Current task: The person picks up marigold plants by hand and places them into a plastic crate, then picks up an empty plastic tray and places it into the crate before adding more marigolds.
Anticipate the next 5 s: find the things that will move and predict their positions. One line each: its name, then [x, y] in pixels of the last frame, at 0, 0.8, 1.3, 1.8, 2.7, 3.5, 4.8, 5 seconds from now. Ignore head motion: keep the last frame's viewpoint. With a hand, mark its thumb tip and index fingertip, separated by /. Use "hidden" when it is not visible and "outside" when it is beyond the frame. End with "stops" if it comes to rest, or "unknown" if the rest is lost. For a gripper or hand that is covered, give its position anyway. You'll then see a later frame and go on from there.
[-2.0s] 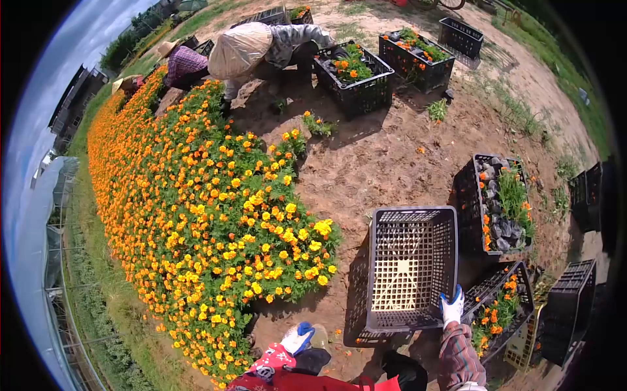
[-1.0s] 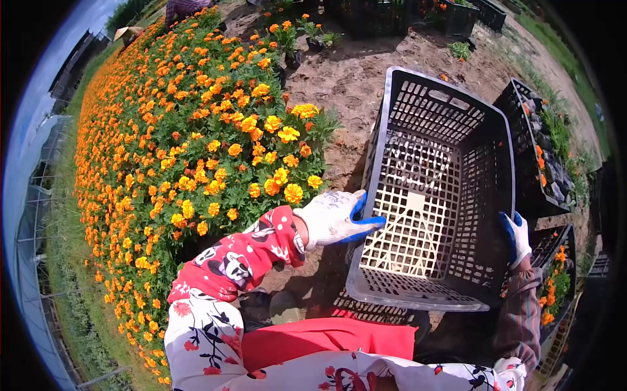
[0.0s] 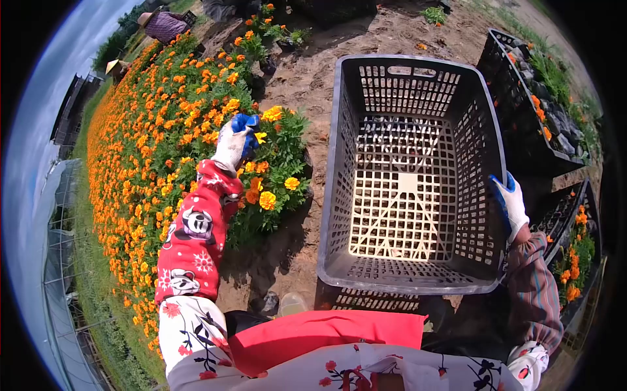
left hand: [253, 123]/[256, 125] [255, 122]/[255, 117] [254, 108]/[256, 100] [257, 84]/[263, 85] [249, 78]/[250, 77] [217, 84]/[217, 88] [232, 131]/[228, 131] [213, 107]/[213, 104]
right hand: [490, 177]/[491, 171] [489, 175]/[501, 149] [490, 176]/[502, 151] [490, 175]/[500, 151] stops

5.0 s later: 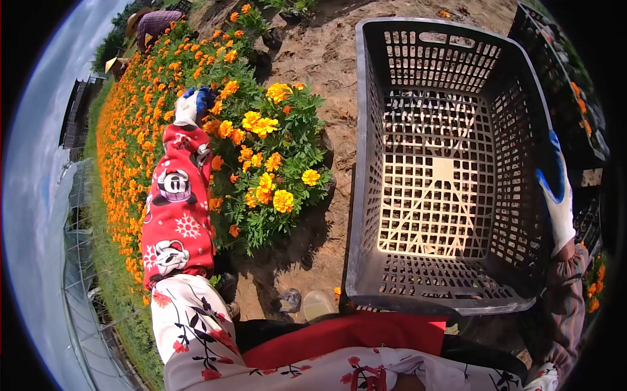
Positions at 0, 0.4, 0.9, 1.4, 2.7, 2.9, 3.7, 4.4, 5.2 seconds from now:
black plastic crate: [448, 168] [448, 169] [450, 170] [447, 174] [451, 180] [450, 180] [443, 176] [446, 173] [450, 170]
left hand: [209, 93]/[210, 88] [217, 145]/[221, 123] [218, 121]/[224, 121] [212, 125]/[203, 127] [228, 183]/[222, 186] [236, 180]/[234, 175] [193, 223]/[191, 214] [193, 164]/[194, 168] [214, 174]/[212, 171]

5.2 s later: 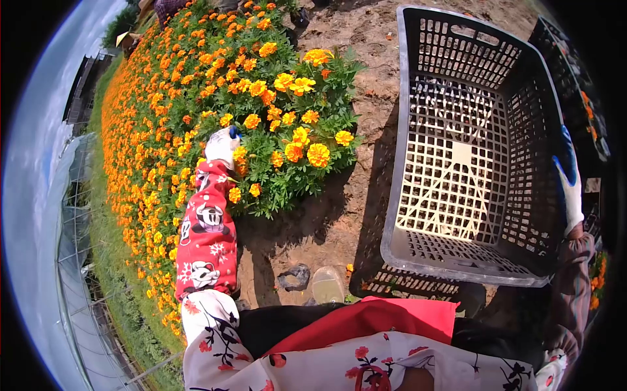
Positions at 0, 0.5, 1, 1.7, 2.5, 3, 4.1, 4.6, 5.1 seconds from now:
left hand: [235, 134]/[232, 133] [313, 247]/[319, 208] [200, 157]/[196, 143] [216, 165]/[209, 155] [206, 167]/[206, 162] [180, 156]/[176, 143] [206, 160]/[206, 156] [196, 148]/[194, 136] [338, 235]/[351, 216]
right hand: [558, 158]/[562, 135] [566, 169]/[576, 143] [558, 165]/[563, 139] [551, 155]/[552, 133] [552, 154]/[551, 138] [550, 155]/[549, 142] [551, 155]/[551, 141] [551, 156]/[549, 142] [548, 166]/[546, 153]

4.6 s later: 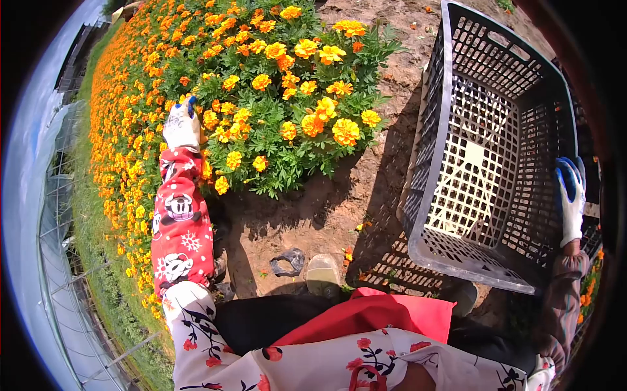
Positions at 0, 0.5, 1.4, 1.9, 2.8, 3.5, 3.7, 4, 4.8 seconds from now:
black plastic crate: [488, 153] [494, 162] [528, 174] [551, 181] [542, 167] [503, 170] [498, 167] [506, 169] [548, 192]
marigold plants in black pots: [345, 129] [345, 129] [324, 91] [512, 111] [476, 99] [496, 108] stops
orange marigold plant in black pot: hidden hidden hidden hidden hidden [251, 141] [250, 138] [247, 120] [490, 104]
left hand: [193, 112]/[192, 98] [348, 223]/[364, 204] [326, 110]/[338, 80] [524, 126]/[524, 109] [513, 128]/[523, 111] [296, 171]/[297, 163] [299, 166]/[289, 163] [299, 144]/[287, 141] [517, 141]/[516, 136]
right hand: [562, 176]/[563, 163] [562, 185]/[561, 172] [557, 194]/[559, 183] [569, 188]/[575, 174] [565, 190]/[566, 176] [565, 190]/[563, 179] [564, 189]/[562, 177] [563, 188]/[562, 178] [568, 191]/[570, 181]

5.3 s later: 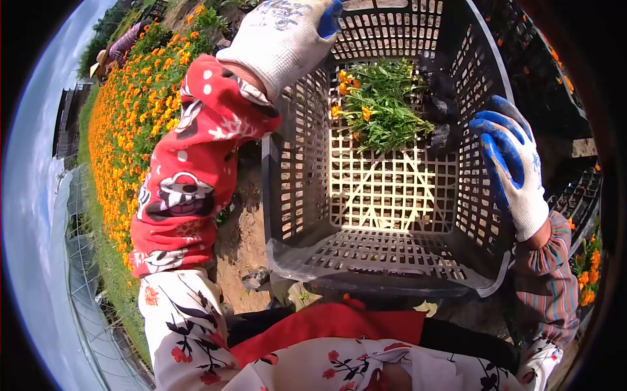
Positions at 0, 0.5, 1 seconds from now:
yellow marigold plant in black pot: [218, 128] [220, 124] [212, 154]
left hand: [337, 45]/[334, 22] [273, 142]/[273, 136] [242, 168]/[239, 166]

